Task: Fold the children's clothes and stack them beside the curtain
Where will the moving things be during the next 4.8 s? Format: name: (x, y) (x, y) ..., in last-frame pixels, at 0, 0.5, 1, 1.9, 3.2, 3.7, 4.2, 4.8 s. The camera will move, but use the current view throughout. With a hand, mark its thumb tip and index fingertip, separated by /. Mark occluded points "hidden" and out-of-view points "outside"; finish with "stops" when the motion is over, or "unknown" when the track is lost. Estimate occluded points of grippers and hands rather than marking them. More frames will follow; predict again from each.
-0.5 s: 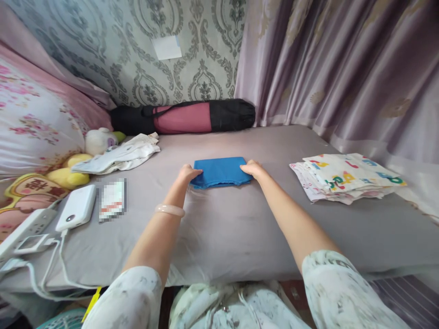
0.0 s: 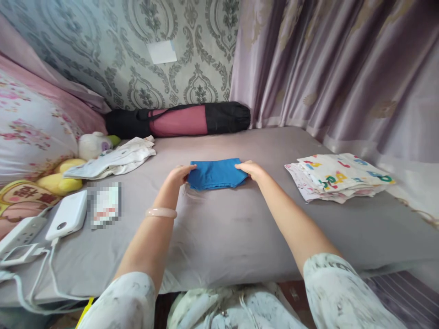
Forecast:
folded blue garment: (217, 174) (225, 173) (340, 163) (376, 166) (385, 162) (304, 159) stops
left hand: (200, 168)/(192, 170) (210, 158)/(206, 159) (287, 151)/(276, 154) (316, 170)/(301, 160) (315, 193)/(314, 180) (219, 171)/(221, 170) (126, 172)/(130, 171) (105, 172)/(103, 169)
right hand: (235, 167)/(236, 168) (242, 167)/(249, 169) (342, 154)/(345, 158) (378, 162)/(380, 162) (322, 162)/(325, 157) unknown

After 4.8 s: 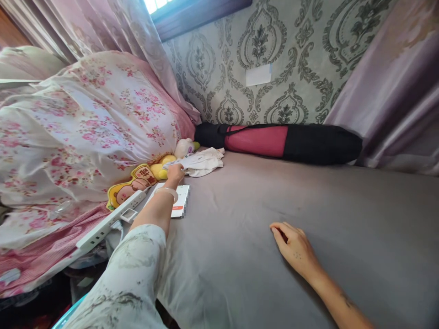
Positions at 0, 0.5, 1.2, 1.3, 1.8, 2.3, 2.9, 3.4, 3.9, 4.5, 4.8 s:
white baby shirt with bear print: (201, 162) (203, 161) (233, 185) (239, 189) (257, 198) (323, 232) (308, 231) (312, 229) (307, 225) (324, 227) (328, 252)
left hand: (184, 172)/(184, 169) (186, 163)/(186, 166) (278, 189)/(269, 195) (295, 202)/(285, 208) (292, 225)/(296, 220) (304, 211)/(299, 209) (310, 208)/(301, 218) (281, 213)/(280, 203) (282, 201)/(278, 202) (283, 190)/(277, 188) (295, 173)/(284, 167)
right hand: (275, 229)/(270, 231) (275, 229)/(270, 232) (288, 223)/(285, 211) (294, 223)/(298, 205) (316, 220)/(310, 213) (353, 221)/(351, 234) (322, 214)/(318, 214) (336, 211)/(332, 213) (338, 217)/(332, 216) (400, 217)/(381, 213) unknown

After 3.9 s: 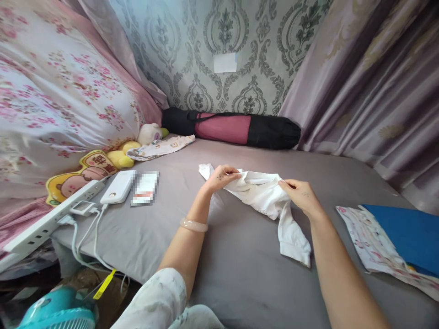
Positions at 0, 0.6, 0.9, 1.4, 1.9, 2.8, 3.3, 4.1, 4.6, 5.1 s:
white baby shirt with bear print: (259, 192) (267, 187) (265, 208) (289, 176) (269, 202) (244, 262) (241, 223) (243, 197) (243, 194) (240, 193)
left hand: (242, 175)/(240, 177) (238, 161)/(236, 161) (236, 136)/(232, 135) unknown
right hand: (280, 183)/(278, 184) (307, 173)/(300, 174) (382, 154)/(356, 147) (395, 129)/(370, 137) (364, 125)/(349, 135) (316, 174)/(311, 180) (267, 186)/(270, 187) (277, 165)/(277, 172) (292, 201)/(293, 197) (320, 192)/(313, 191)

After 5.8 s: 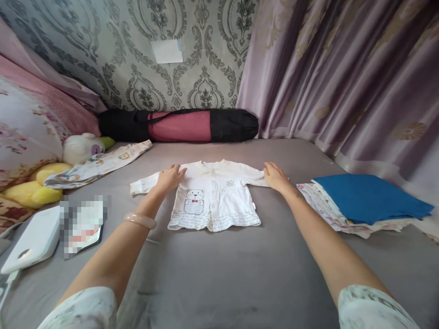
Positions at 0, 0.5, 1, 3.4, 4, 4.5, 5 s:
left hand: (184, 170)/(183, 169) (237, 165)/(241, 162) (234, 162)/(236, 160) (144, 175)/(139, 177) (131, 169)/(131, 171) (180, 145)/(180, 149) (202, 151)/(206, 155)
right hand: (264, 170)/(263, 164) (275, 172)/(277, 175) (281, 173)/(283, 174) (189, 172)/(187, 169) (181, 175)/(184, 168) (219, 160)/(211, 162) (219, 161)/(218, 162)

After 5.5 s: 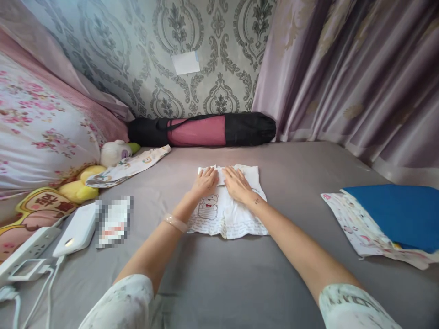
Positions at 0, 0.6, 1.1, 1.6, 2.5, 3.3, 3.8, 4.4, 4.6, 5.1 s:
white baby shirt with bear print: (228, 202) (227, 199) (226, 206) (227, 207) (227, 204) (227, 204) (227, 204) (226, 203) (227, 194) (229, 182)
left hand: (217, 179)/(217, 172) (223, 220)/(222, 198) (218, 241)/(227, 235) (225, 233)/(221, 234) (230, 215)/(226, 198) (199, 246)/(206, 231) (181, 227)/(193, 220) (186, 216)/(194, 210) (189, 199)/(196, 193) (197, 173)/(200, 169)
right hand: (228, 180)/(224, 169) (232, 212)/(230, 194) (231, 247)/(228, 239) (230, 243)/(231, 237) (233, 209)/(233, 194) (255, 276)/(242, 256) (277, 234)/(264, 227) (269, 219)/(262, 217) (265, 196)/(260, 193) (257, 170)/(254, 168)

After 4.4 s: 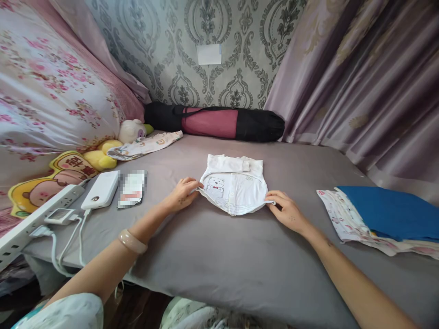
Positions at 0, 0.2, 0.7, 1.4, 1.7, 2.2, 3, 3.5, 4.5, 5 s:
white baby shirt with bear print: (234, 186) (235, 177) (237, 169) (237, 168) (238, 166) (234, 165) stops
left hand: (197, 191)/(205, 188) (202, 177)/(207, 174) (210, 157)/(212, 154) (210, 155)/(207, 157) (225, 161)/(225, 158) (233, 164)/(231, 159) (212, 162)/(209, 156) (213, 164)/(210, 158) (212, 164)/(212, 159) (209, 163)/(210, 159)
right hand: (270, 202)/(263, 201) (269, 183)/(264, 181) (263, 161)/(261, 160) (263, 161)/(266, 163) (254, 160)/(252, 160) (238, 167)/(237, 160) (254, 164)/(257, 157) (247, 165)/(251, 159) (227, 163)/(230, 157) (218, 162)/(224, 155)

